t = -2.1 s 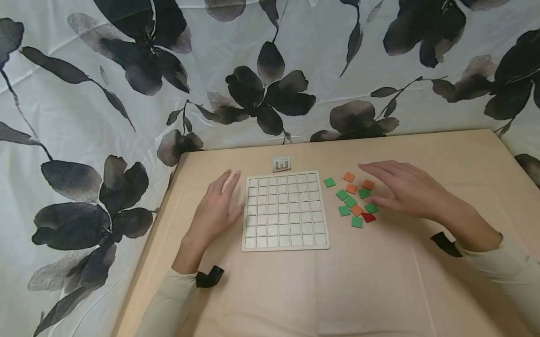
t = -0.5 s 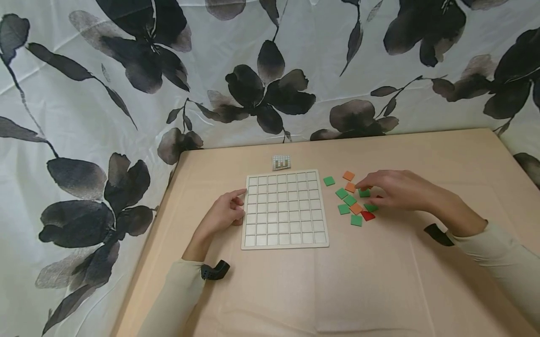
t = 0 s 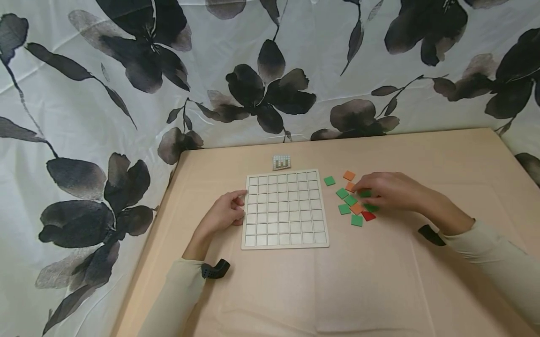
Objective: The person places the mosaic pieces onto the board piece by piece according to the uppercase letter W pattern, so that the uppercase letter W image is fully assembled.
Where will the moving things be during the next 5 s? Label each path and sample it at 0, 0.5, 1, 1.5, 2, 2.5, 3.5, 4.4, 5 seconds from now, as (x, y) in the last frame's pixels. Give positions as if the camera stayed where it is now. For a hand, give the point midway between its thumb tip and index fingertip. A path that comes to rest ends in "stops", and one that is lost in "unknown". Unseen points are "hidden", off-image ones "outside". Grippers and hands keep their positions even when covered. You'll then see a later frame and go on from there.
green square mosaic tile: (350, 200) (350, 200) (350, 202) (351, 203) (353, 201) (352, 200) (353, 196) (344, 193) (333, 191)
right hand: (359, 199) (355, 200) (353, 202) (354, 205) (355, 204) (355, 205) (354, 198) (344, 195) (332, 194)

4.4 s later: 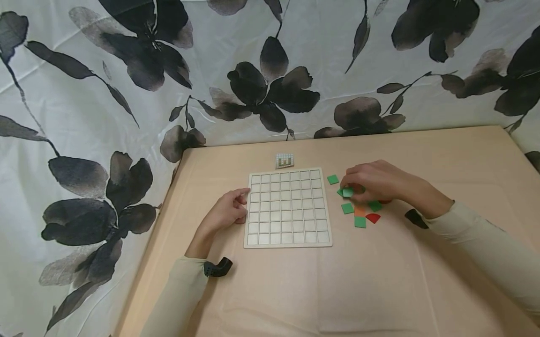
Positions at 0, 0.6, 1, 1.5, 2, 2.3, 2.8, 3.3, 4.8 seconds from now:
green square mosaic tile: (348, 193) (336, 191) (329, 191) (319, 192) (314, 191) (311, 193) (307, 193) stops
right hand: (348, 195) (336, 194) (328, 193) (318, 194) (312, 194) (309, 193) (306, 195) (306, 195) (338, 188)

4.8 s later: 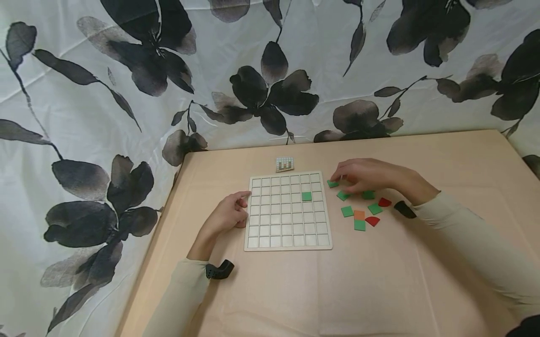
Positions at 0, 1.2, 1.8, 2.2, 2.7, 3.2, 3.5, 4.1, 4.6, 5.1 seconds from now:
right hand: (338, 189) (352, 180) stops

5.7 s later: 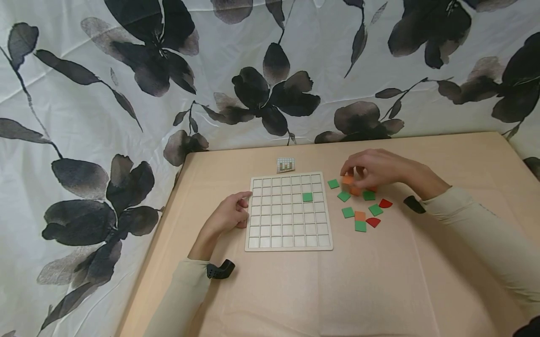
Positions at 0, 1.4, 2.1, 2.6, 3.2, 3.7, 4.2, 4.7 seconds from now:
orange square mosaic tile: (348, 180) (323, 190) (314, 198) (310, 202) (308, 205) stops
right hand: (347, 182) (322, 192) (313, 199) (309, 202) (309, 206) (309, 206) (319, 198) (331, 188)

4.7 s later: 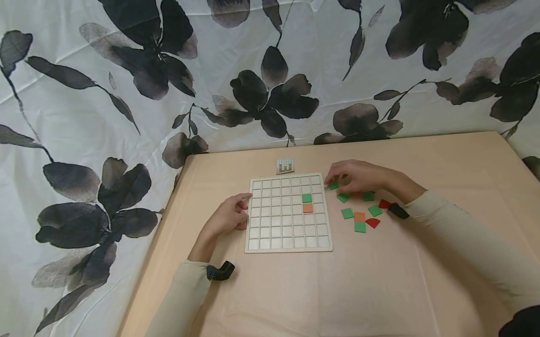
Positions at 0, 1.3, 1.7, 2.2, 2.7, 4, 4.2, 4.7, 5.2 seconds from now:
green square mosaic tile: (333, 185) (335, 189) (336, 188) (335, 184) (334, 185) (336, 186) (335, 188) (331, 195) (326, 202)
right hand: (329, 190) (333, 189) (335, 189) (335, 186) (334, 186) (337, 188) (336, 190) (331, 197) (325, 203)

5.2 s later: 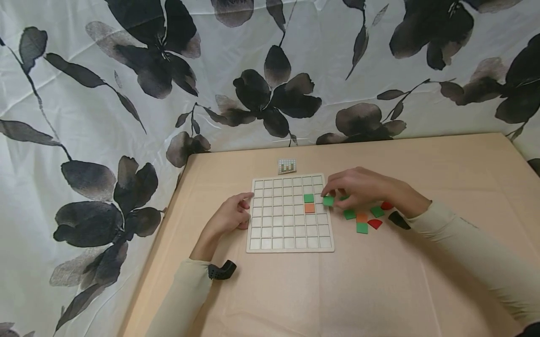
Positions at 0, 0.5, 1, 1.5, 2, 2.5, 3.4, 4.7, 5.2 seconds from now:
green square mosaic tile: (328, 201) (323, 205) (320, 209) (316, 213) (312, 216) stops
right hand: (328, 203) (323, 208) (318, 211) (314, 214) (311, 217) (309, 218) (318, 213) (361, 213) (369, 223)

